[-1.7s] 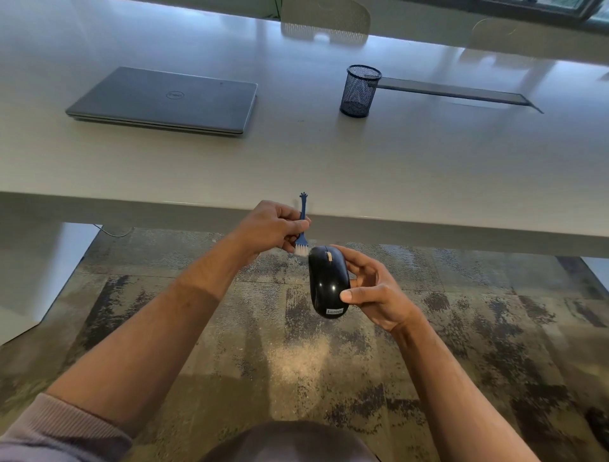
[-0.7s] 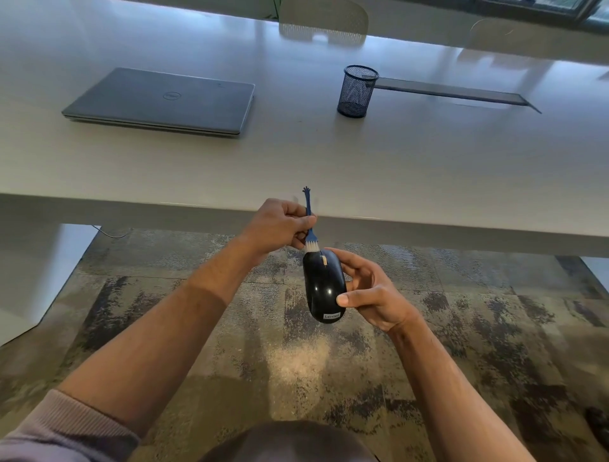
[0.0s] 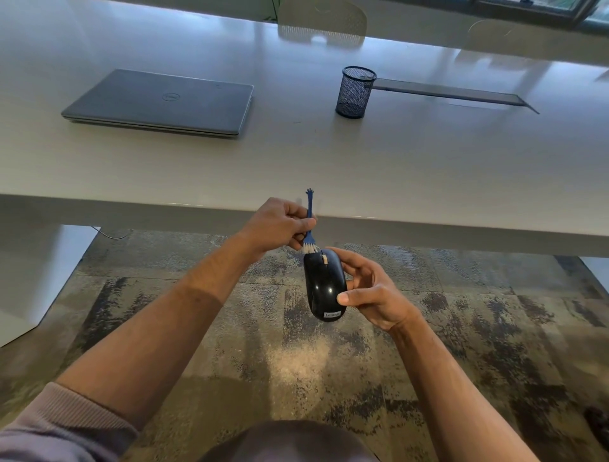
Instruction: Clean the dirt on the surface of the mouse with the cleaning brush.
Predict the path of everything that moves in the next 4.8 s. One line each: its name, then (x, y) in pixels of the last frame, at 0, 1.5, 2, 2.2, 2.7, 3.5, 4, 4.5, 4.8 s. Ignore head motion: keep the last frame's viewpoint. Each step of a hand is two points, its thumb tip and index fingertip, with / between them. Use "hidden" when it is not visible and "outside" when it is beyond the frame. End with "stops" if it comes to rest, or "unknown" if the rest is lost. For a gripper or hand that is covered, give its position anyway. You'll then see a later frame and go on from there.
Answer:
black computer mouse: (325, 285) (325, 288) (322, 289) (326, 284) (336, 278) (343, 269) (333, 269) (332, 272) (324, 282)
small blue cleaning brush: (309, 221) (307, 222) (300, 220) (302, 220) (289, 218) (313, 287) (292, 240) (293, 247) (310, 244)
left hand: (313, 221)/(313, 222) (311, 221)/(311, 224) (304, 219)/(303, 222) (307, 222)/(306, 224) (293, 219)/(292, 223) (316, 293)/(320, 286) (299, 244)/(299, 236) (300, 253)/(302, 246) (315, 247)/(316, 243)
right hand: (337, 299)/(321, 256) (335, 304)/(322, 260) (333, 304)/(318, 260) (337, 299)/(322, 256) (348, 294)/(334, 251) (354, 286)/(344, 246) (344, 284)/(334, 245) (339, 287)/(333, 246) (330, 295)/(324, 252)

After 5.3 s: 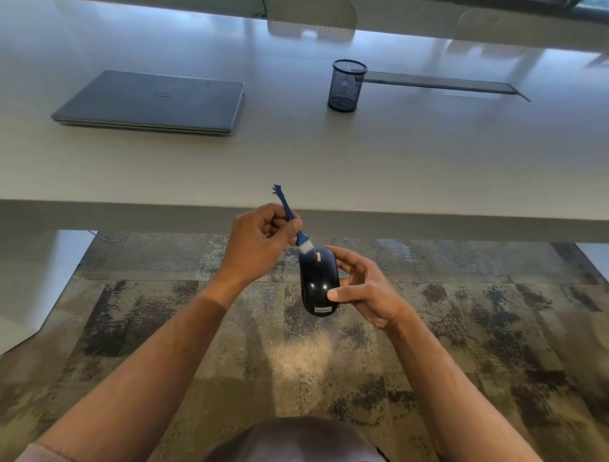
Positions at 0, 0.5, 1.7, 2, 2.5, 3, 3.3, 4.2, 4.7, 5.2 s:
small blue cleaning brush: (291, 219) (315, 220) (316, 226) (307, 226) (304, 227) (304, 232) (316, 224) (307, 220) (312, 225) (317, 231)
left hand: (297, 221)/(297, 219) (315, 226)/(321, 219) (317, 231)/(322, 224) (308, 229)/(313, 224) (306, 231)/(311, 226) (306, 234)/(311, 230) (317, 228)/(322, 222) (308, 225)/(313, 219) (312, 228)/(317, 221) (317, 234)/(322, 229)
right hand: (327, 297)/(319, 254) (323, 303)/(313, 256) (325, 309)/(315, 261) (328, 310)/(320, 263) (326, 308)/(317, 262) (328, 304)/(321, 260) (322, 303)/(315, 258) (327, 303)/(319, 258) stops

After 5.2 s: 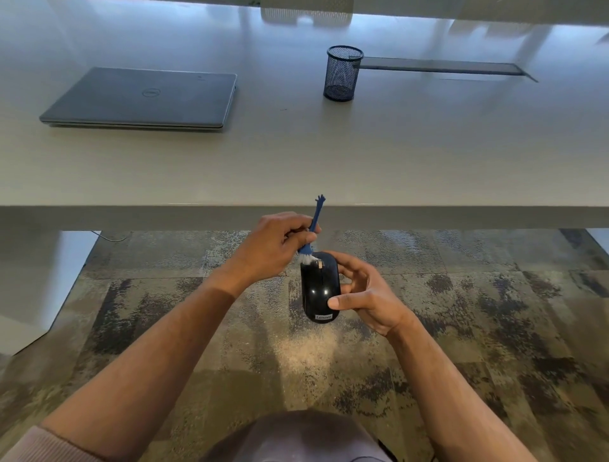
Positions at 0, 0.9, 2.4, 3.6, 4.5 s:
left hand: (313, 232)/(318, 226) (323, 229)/(329, 221) (313, 227)/(321, 220) (324, 230)/(331, 224) (319, 234)/(325, 231)

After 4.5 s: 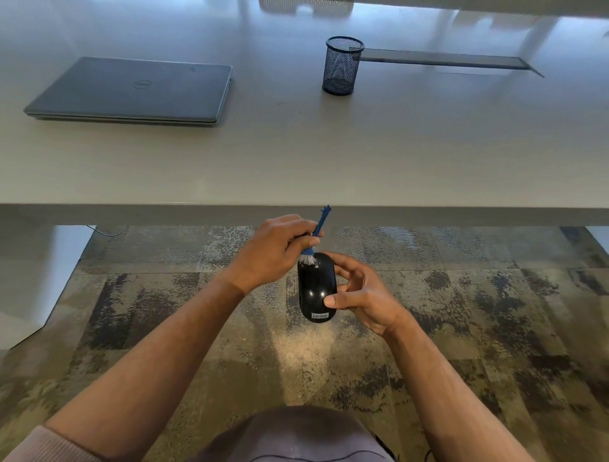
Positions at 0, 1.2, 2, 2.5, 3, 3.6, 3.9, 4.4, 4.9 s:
black computer mouse: (317, 287) (314, 292) (311, 290) (311, 292) (312, 295) stops
small blue cleaning brush: (316, 234) (315, 236) (311, 231) (307, 230) (305, 236) (313, 239) (311, 246) (313, 241) (314, 238)
left hand: (314, 236)/(321, 232) (313, 237)/(319, 234) (310, 234)/(314, 229) (306, 235)/(312, 228) (303, 238)/(309, 235) (310, 242)/(317, 237) (309, 248)/(315, 244) (312, 242)/(320, 237) (313, 242)/(319, 236)
right hand: (325, 303)/(318, 259) (321, 309)/(315, 263) (319, 308)/(312, 263) stops

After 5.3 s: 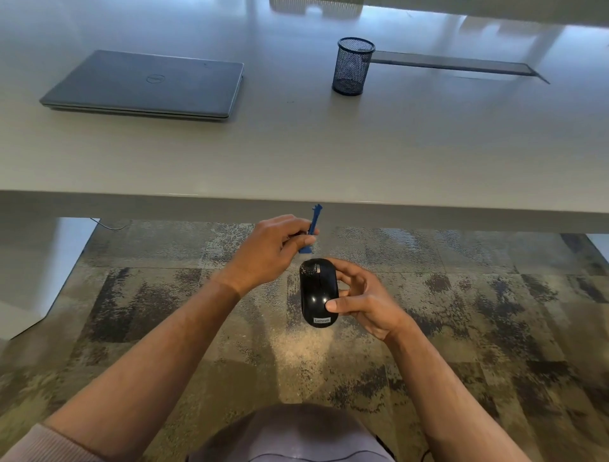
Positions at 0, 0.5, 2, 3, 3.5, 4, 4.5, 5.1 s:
small blue cleaning brush: (311, 231) (309, 237) (329, 240) (323, 233) (317, 235) (318, 238) (316, 242) (311, 239)
left hand: (311, 237)/(316, 230) (308, 240)/(314, 235) (326, 243)/(333, 238) (319, 235)/(325, 231) (315, 237)/(321, 234) (316, 240)/(322, 236) (315, 244)/(321, 240) (308, 242)/(314, 237)

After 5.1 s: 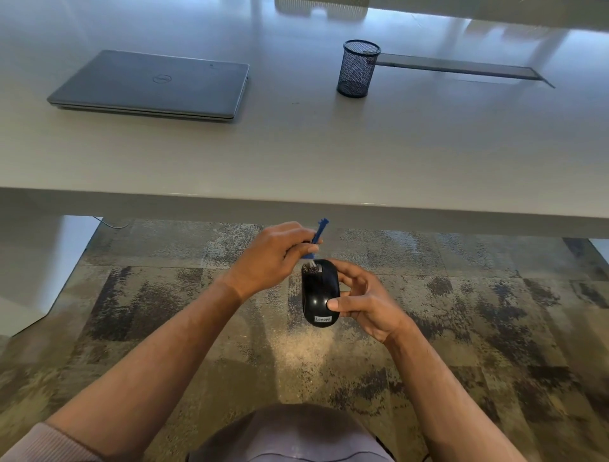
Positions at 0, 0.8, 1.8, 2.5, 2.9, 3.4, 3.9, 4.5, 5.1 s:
small blue cleaning brush: (315, 240) (325, 243) (321, 246) (321, 241) (320, 244) (323, 245) (322, 240) (325, 242) (289, 242)
left hand: (312, 243)/(319, 239) (323, 245)/(330, 240) (318, 247)/(326, 243) (319, 244)/(326, 237) (318, 249)/(326, 242) (322, 249)/(328, 244) (322, 244)/(329, 237) (326, 246)/(333, 240) (293, 245)/(298, 240)

